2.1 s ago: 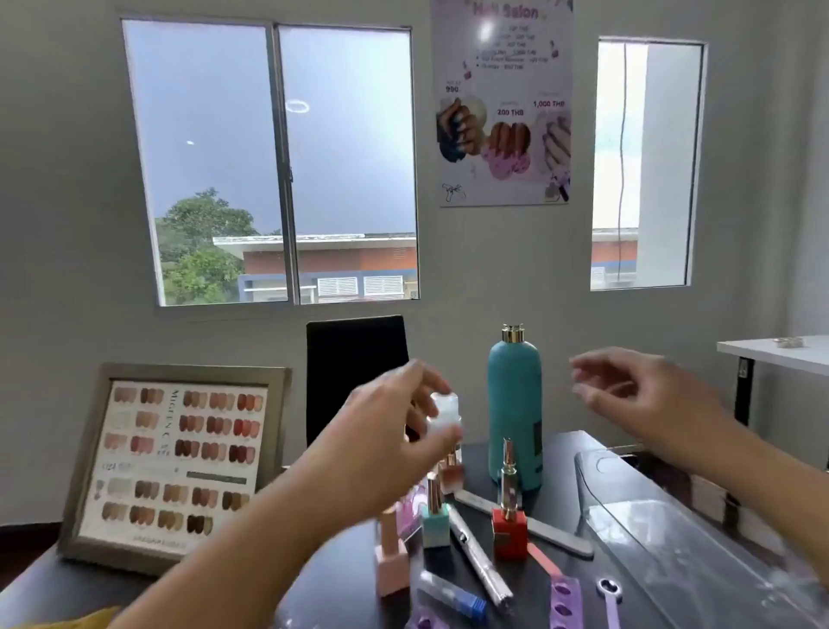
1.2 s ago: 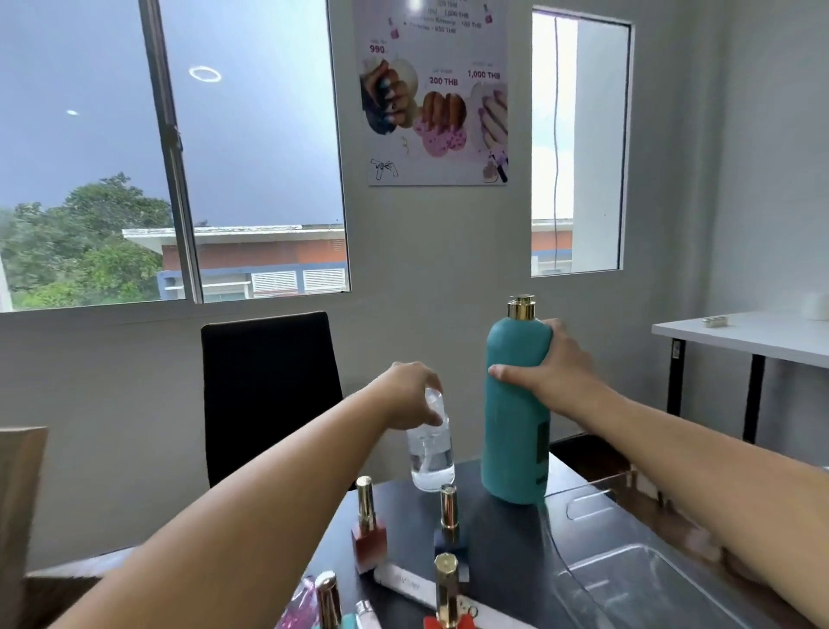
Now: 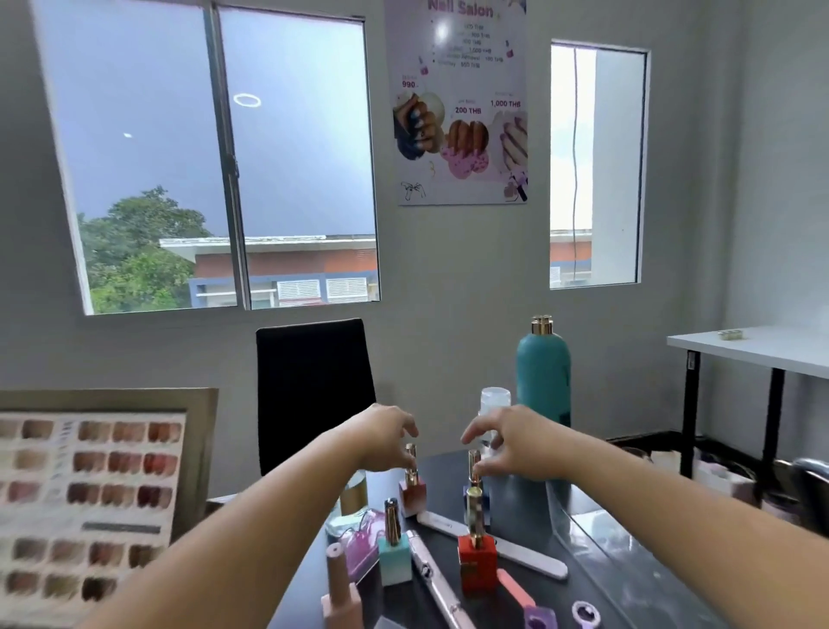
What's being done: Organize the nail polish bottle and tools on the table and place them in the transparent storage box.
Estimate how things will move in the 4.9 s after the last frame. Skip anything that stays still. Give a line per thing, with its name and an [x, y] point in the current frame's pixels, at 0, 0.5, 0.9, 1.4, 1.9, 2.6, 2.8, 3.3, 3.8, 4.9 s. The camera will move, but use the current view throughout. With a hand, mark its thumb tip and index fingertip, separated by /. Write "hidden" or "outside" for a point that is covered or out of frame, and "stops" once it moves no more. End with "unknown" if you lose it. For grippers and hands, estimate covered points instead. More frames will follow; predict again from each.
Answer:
clear pump bottle with gold label: [348, 503] [348, 503] [348, 503] [348, 503] [348, 503] [371, 462] [425, 439] [472, 452] stops
dusty rose nail polish bottle: [412, 490] [414, 492] [485, 454] [516, 473] stops
dark blue nail polish bottle: [475, 490] [480, 486] [532, 452] [558, 475] stops
red nail polish bottle: [477, 551] [477, 551] [477, 551] [477, 551] [477, 551] [487, 511] [505, 474] [531, 483] [526, 496] [526, 496]
mint nail polish bottle: [394, 551] [394, 551] [394, 551] [394, 551] [394, 551] [394, 551] [394, 551] [394, 551] [394, 551] [407, 506]
peach pink nail polish bottle: [339, 597] [339, 597] [339, 597] [339, 597] [339, 597] [339, 597] [339, 597] [339, 597] [339, 597] [362, 547]
left hand: [418, 458]/[417, 428] [422, 454]/[421, 451] [486, 413]/[488, 410] [523, 432]/[521, 418] [420, 416]/[415, 401] [386, 430]/[390, 406] [434, 405]/[437, 384] [482, 423]/[484, 397] [433, 415]/[429, 385] [369, 498]/[367, 494]
right hand: [468, 467]/[458, 438] [476, 461]/[476, 451] [531, 419]/[530, 412] [555, 448]/[549, 437] [479, 453]/[476, 446] [488, 481]/[482, 469] [507, 446]/[502, 436] [523, 459]/[525, 446] [513, 420]/[510, 406] [413, 465]/[405, 459]

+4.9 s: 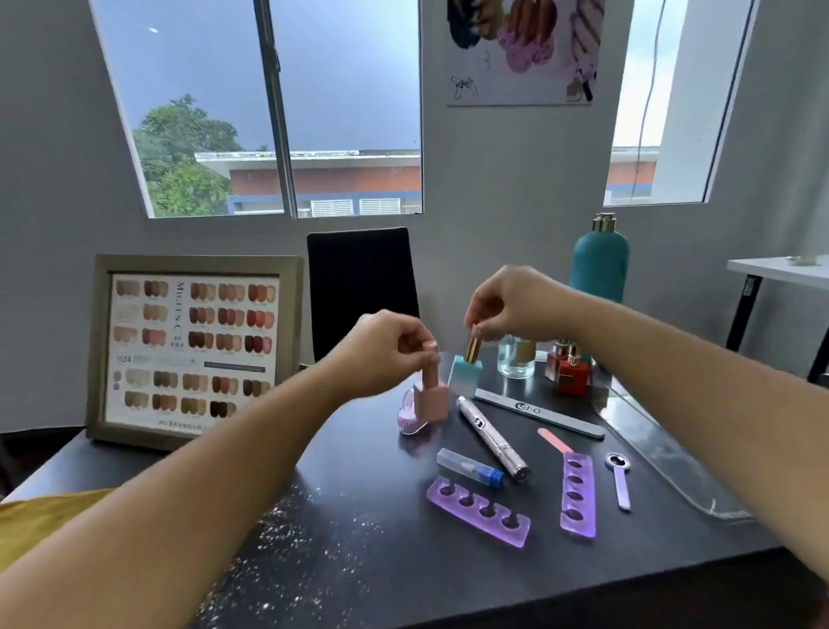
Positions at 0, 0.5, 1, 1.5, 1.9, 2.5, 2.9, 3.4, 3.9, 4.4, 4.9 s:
mint nail polish bottle: [465, 371] [547, 361] [539, 373] stops
peach pink nail polish bottle: [430, 393] [508, 365] stops
pink nail brush: [411, 412] [411, 412] [411, 412] [411, 412] [411, 412] [423, 405] [420, 379] [621, 315] [669, 389] [662, 406] [662, 406]
metallic pink nail drill pen: [492, 438] [492, 438] [492, 438] [492, 438] [492, 438] [493, 437] [495, 400] [709, 335] [745, 421] [743, 446] [743, 446]
left hand: [436, 356]/[433, 354] [507, 334]/[506, 337] [512, 338]/[505, 330] [431, 328]/[429, 309] [244, 405]/[243, 388] [421, 412]/[403, 391] [414, 378]/[402, 391] [592, 307]/[580, 316] [637, 378]/[631, 379] [627, 365]/[625, 356] [497, 435]/[495, 417]
right hand: [473, 335]/[466, 330] [544, 334]/[538, 329] [540, 341]/[534, 329] [475, 334]/[467, 325] [356, 374]/[353, 360] [468, 428]/[493, 416] [480, 397]/[500, 399] [684, 329]/[705, 332] [713, 417]/[754, 415] [703, 393]/[713, 388] [555, 426]/[565, 411]

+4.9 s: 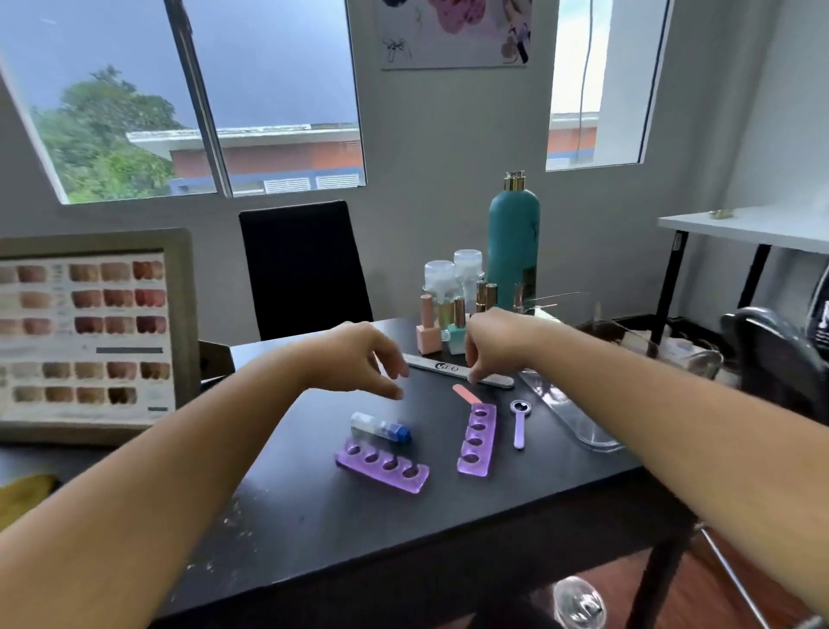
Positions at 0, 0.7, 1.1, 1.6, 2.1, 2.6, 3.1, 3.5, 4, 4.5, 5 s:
long gray nail file: [456, 371] [439, 371] [564, 287] [635, 344] [657, 371] stops
small clear tube with blue cap: [381, 428] [393, 400] [509, 311] [576, 366] [571, 386] [571, 386] [571, 386] [571, 386] [571, 386] hidden hidden
purple toe separator: [382, 466] [382, 466] [382, 466] [382, 466] [382, 466] [395, 466] [380, 462] [437, 354] [566, 354] [570, 397] [570, 397]
purple toe separator: [477, 438] [477, 438] [477, 438] [477, 438] [477, 438] [477, 438] [473, 446] [538, 303] [620, 355] [605, 402] [605, 402]
left hand: [403, 394]/[405, 377] [374, 405]/[374, 399] [497, 313]/[494, 313] [564, 360]/[569, 350] [523, 342]/[525, 333] [414, 480]/[420, 448] [372, 482]/[370, 456] [433, 364]/[437, 355] [572, 354]/[580, 343] [489, 350]/[494, 336] [461, 407]/[473, 391]
right hand: [464, 380]/[477, 366] [463, 381]/[468, 373] [573, 307]/[583, 302] [640, 366]/[656, 354] [592, 338]/[597, 334] [523, 421]/[501, 413] [488, 438]/[471, 436] [529, 312]/[534, 306] [598, 354]/[606, 352] [546, 352]/[539, 343] [534, 412]/[505, 414]

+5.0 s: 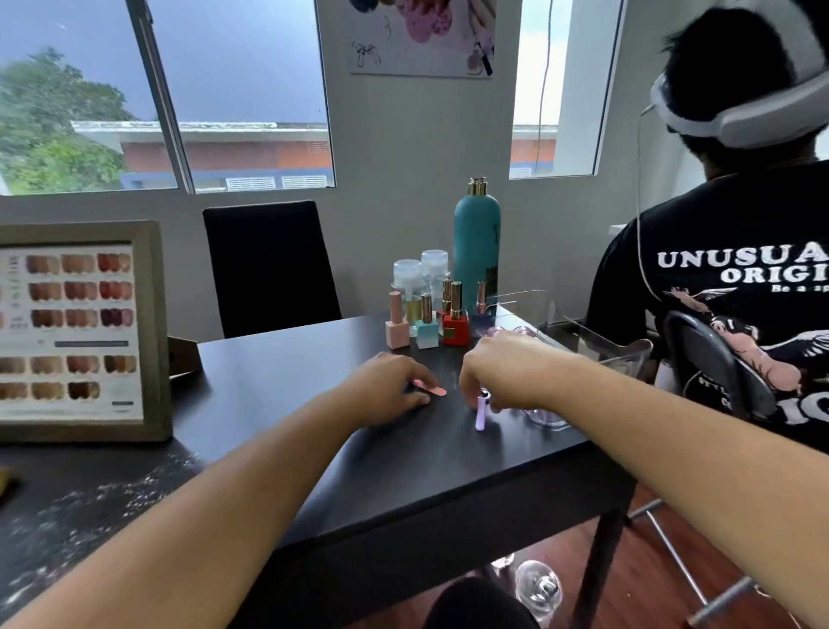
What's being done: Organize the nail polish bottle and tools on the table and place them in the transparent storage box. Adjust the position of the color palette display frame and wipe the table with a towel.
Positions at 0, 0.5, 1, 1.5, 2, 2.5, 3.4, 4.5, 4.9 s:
small coral nail file: [431, 388] [418, 403] [419, 363] [533, 336] [526, 400] [526, 400] hidden hidden hidden
lilac ring-headed nail tool: [482, 410] [471, 424] [453, 341] [542, 317] [552, 363] hidden hidden hidden hidden
framed nail color palette: [75, 332] [75, 332] [75, 332] [75, 332] [75, 332] [75, 332] [75, 332] [34, 337] [42, 335]
left hand: [428, 395]/[439, 381] [420, 402]/[417, 399] [432, 362]/[412, 362] [542, 340]/[533, 333] [520, 355]/[522, 343] [427, 345]/[425, 336] outside outside outside
right hand: [495, 397]/[469, 400] [474, 422]/[470, 417] [456, 350]/[460, 349] [545, 329]/[549, 329] [542, 348]/[537, 343] [460, 313]/[454, 314] [208, 381]/[211, 373] [201, 346]/[199, 350] [200, 341]/[195, 347]

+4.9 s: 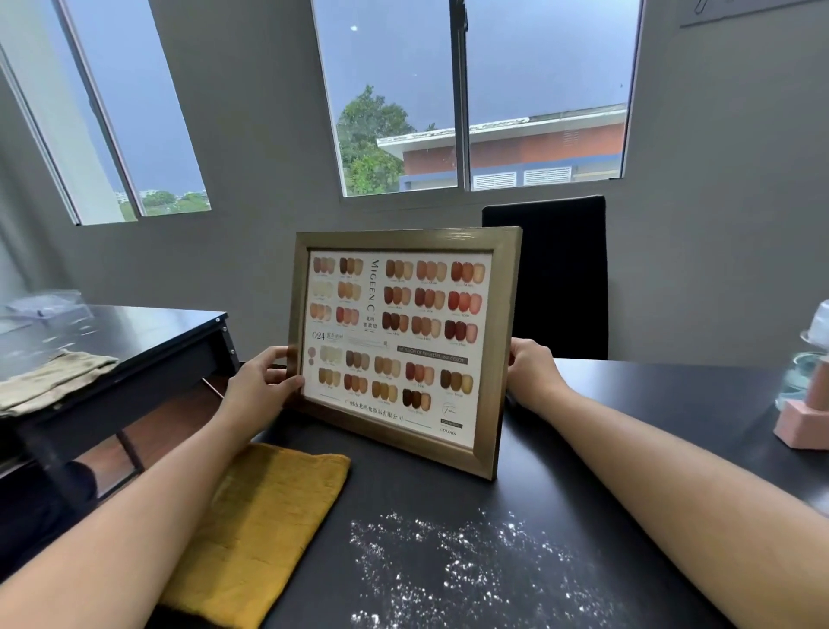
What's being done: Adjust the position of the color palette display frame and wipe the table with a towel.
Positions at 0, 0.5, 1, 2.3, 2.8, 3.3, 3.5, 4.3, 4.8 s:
framed nail color palette: [395, 346] [398, 339] [402, 338] [380, 351] [376, 348] [369, 351] stops
yellow towel: [256, 529] [256, 529] [256, 529] [256, 529] [256, 529] [256, 529] [256, 529] [260, 520] [287, 505]
left hand: [301, 380]/[300, 353] [301, 389]/[299, 353] [304, 393]/[296, 354] [281, 412]/[275, 365] [281, 416]/[271, 367] [420, 361]/[411, 324] [535, 394]/[532, 355] [253, 497]/[220, 464] [247, 458]/[260, 403]
right hand: [494, 359]/[493, 368] [490, 357]/[485, 358] [503, 352]/[499, 365] [502, 441]/[507, 435] [501, 434]/[505, 432] [636, 423]/[629, 441] [700, 439]/[699, 459] [309, 492]/[340, 469] [376, 428]/[353, 416]

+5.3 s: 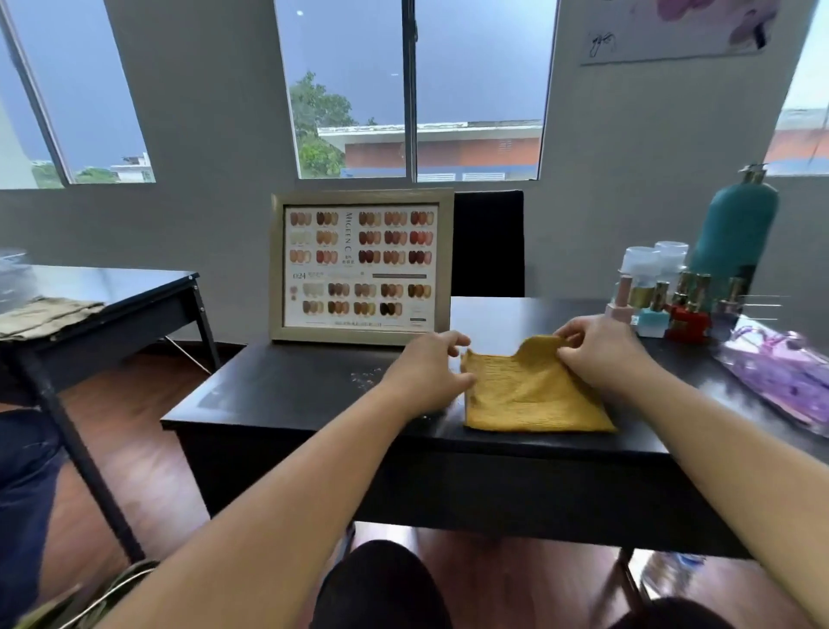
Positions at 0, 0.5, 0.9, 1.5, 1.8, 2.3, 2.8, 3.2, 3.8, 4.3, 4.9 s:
yellow towel: [531, 388] [509, 383] [417, 386] [394, 382] [315, 392] [415, 400] [397, 426] [432, 394] [506, 396] [444, 424] [446, 421]
left hand: [478, 371]/[473, 335] [320, 363]/[322, 355] [318, 363]/[325, 354] [301, 366]/[318, 363] [294, 361]/[315, 358] [299, 362]/[312, 361] [299, 363]/[314, 361] [300, 362]/[315, 361] [304, 366]/[317, 362] stops
right hand: [557, 348]/[552, 338] [478, 382]/[487, 355] [399, 379]/[404, 358] [386, 374]/[401, 353] [353, 385]/[319, 389] [455, 387]/[421, 391] [418, 421]/[400, 436] [437, 386]/[418, 385] [510, 384]/[491, 373] [445, 412]/[420, 389] [398, 432]/[393, 386]

